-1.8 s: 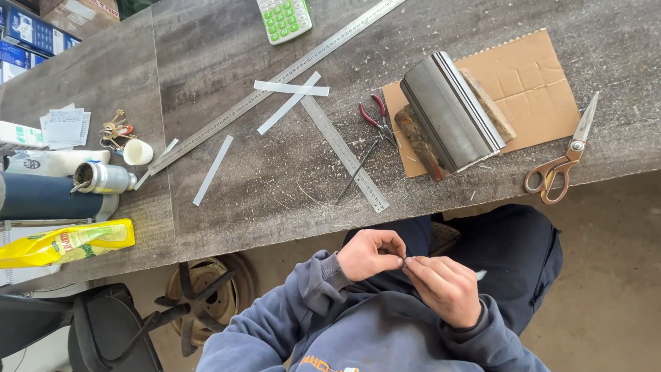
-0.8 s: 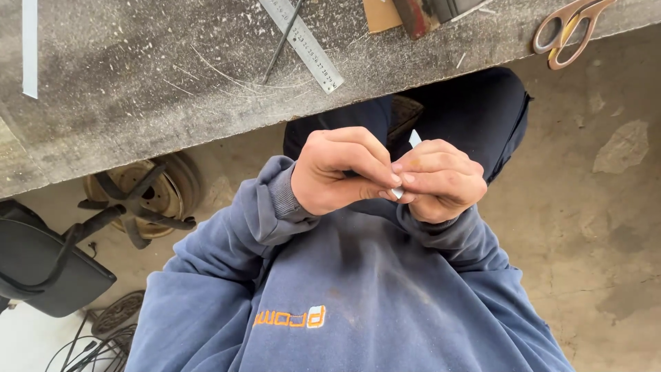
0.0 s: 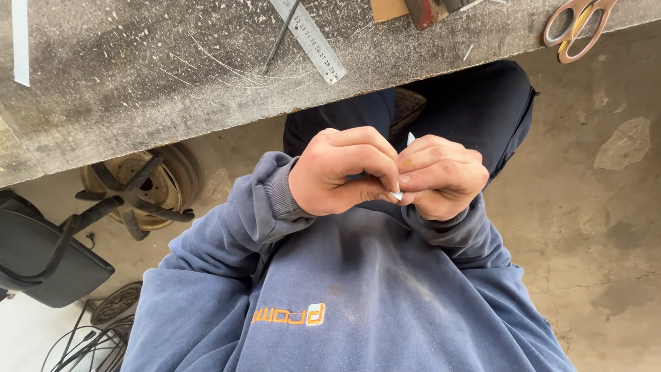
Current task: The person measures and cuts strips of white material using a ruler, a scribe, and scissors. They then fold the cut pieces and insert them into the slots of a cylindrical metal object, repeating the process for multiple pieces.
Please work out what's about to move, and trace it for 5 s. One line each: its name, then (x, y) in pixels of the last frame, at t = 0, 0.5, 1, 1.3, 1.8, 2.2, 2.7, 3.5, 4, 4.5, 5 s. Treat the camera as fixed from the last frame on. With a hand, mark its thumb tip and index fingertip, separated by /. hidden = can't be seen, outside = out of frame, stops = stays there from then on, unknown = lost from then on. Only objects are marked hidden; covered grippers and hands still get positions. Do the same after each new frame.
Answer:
white plastic strip: (405, 166) (407, 161) (441, 153) (433, 170) (426, 164) (444, 157) (419, 161) stops
left hand: (392, 197)/(391, 184) (384, 191)/(384, 179) (372, 168)/(388, 158) (390, 177)/(404, 167) (389, 163)/(391, 151) (387, 156)/(391, 149) (394, 156)/(398, 146) (396, 154)/(403, 148) (406, 158)/(411, 151) (409, 161)/(416, 147) (407, 155)/(414, 148)
right hand: (392, 198)/(403, 179) (382, 197)/(398, 172) (405, 178)/(415, 152) (406, 176)/(412, 157) (394, 165)/(405, 152) (401, 162)/(412, 146) (396, 162)/(406, 150) (404, 165)/(412, 152) (408, 165)/(415, 154) (411, 169)/(420, 158) (417, 170)/(427, 158)

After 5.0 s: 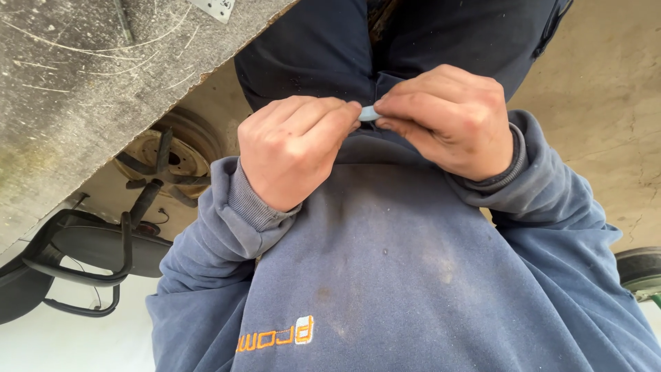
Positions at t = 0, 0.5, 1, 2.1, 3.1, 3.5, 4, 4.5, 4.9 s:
white plastic strip: (368, 114) (368, 114) (366, 111) (333, 119) (322, 117) (323, 123) (361, 106) (417, 100) (449, 105)
left hand: (351, 117)/(353, 107) (348, 118)/(357, 106) (355, 112)/(355, 110) (376, 112)/(371, 103) (359, 105)/(364, 103) (363, 111)/(365, 104) (325, 133)/(325, 92) (366, 123)/(367, 101) (370, 121)/(371, 101)
right hand: (382, 123)/(385, 106) (388, 121)/(390, 102) (386, 119)/(389, 101) (388, 120)/(389, 101) (393, 124)/(395, 87) (392, 109)/(403, 100) (438, 99)/(449, 91) (415, 111)/(426, 88) (391, 120)/(398, 97)

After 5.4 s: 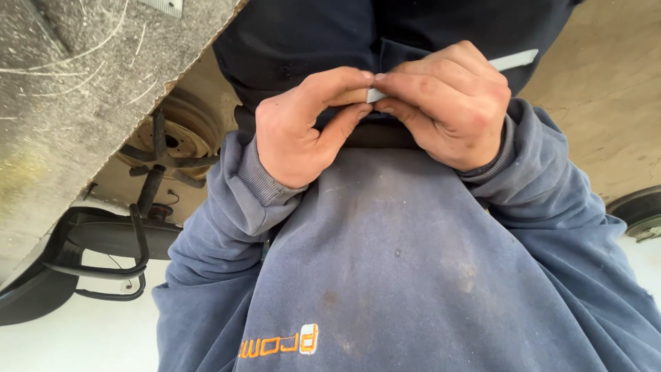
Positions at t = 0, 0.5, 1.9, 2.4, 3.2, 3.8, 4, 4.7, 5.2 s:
white plastic strip: (452, 76) (440, 77) (451, 75) (433, 77) (409, 103) (421, 102) (415, 117) (421, 132) (351, 93)
left hand: (365, 101)/(359, 70) (365, 100)/(359, 82) (361, 101)/(358, 88) (359, 100)/(358, 85) (345, 109)/(351, 92) (395, 109)/(388, 79) (377, 120)/(370, 107) (345, 134)/(351, 118) (380, 95)/(389, 67)
right hand: (378, 101)/(382, 78) (374, 98)/(381, 84) (386, 101)/(388, 91) (373, 108)/(383, 89) (404, 112)/(418, 95) (407, 103)/(416, 90) (404, 112)/(411, 99) (447, 135)/(459, 115) (417, 91)/(430, 77)

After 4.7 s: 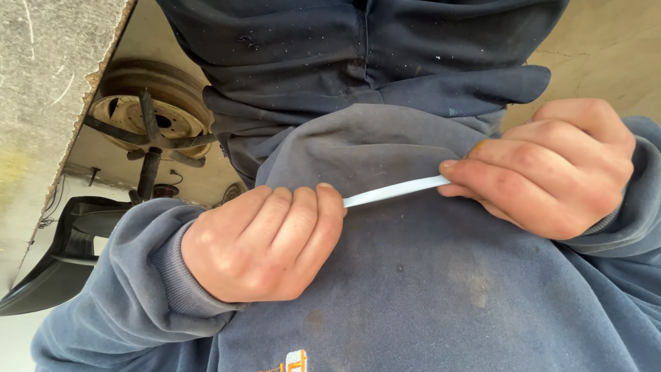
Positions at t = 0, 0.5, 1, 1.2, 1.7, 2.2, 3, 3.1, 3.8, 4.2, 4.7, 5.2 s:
white plastic strip: (408, 187) (314, 151) (306, 154) (309, 157) (323, 202) (325, 230) (376, 246) (378, 248) (378, 222) (408, 238) (423, 228) (475, 229)
left hand: (313, 196)/(318, 180) (351, 155)/(358, 123) (356, 151)/(367, 125) (359, 151)/(374, 121) (377, 208)/(385, 181) (365, 261)/(369, 238) (322, 293)/(315, 282) (316, 290)/(313, 284) (384, 306)/(382, 286) (390, 256)/(389, 238) (398, 253)/(394, 215) (408, 243)/(416, 203)
right hand: (442, 179)/(456, 157) (400, 135)/(416, 120) (397, 140)/(404, 120) (394, 139)/(409, 119) (407, 187)/(424, 179) (415, 213)/(432, 202) (448, 203)/(456, 201) (446, 203)/(454, 206) (454, 156)/(457, 134) (497, 250)/(492, 191) (467, 233)/(471, 171) (547, 304)/(532, 175)

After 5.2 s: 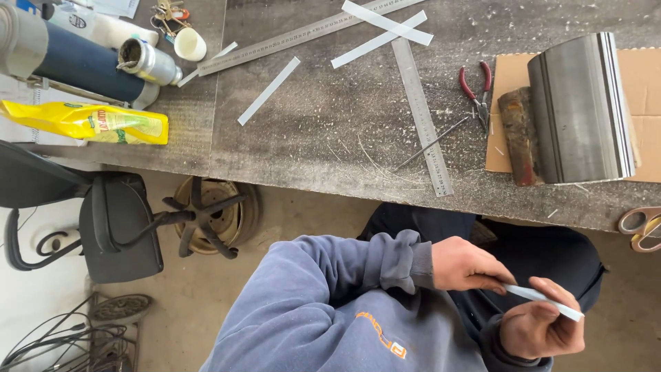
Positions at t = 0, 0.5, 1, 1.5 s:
white plastic strip: (532, 295) (514, 282) (541, 294) (583, 320)
left hand: (499, 295)/(512, 285) (504, 290)/(516, 277) (503, 273)/(518, 263) (526, 270)/(541, 259)
right hand: (551, 308)/(551, 291) (534, 301)/(560, 289) (507, 277)/(526, 271) (542, 279)/(565, 279)

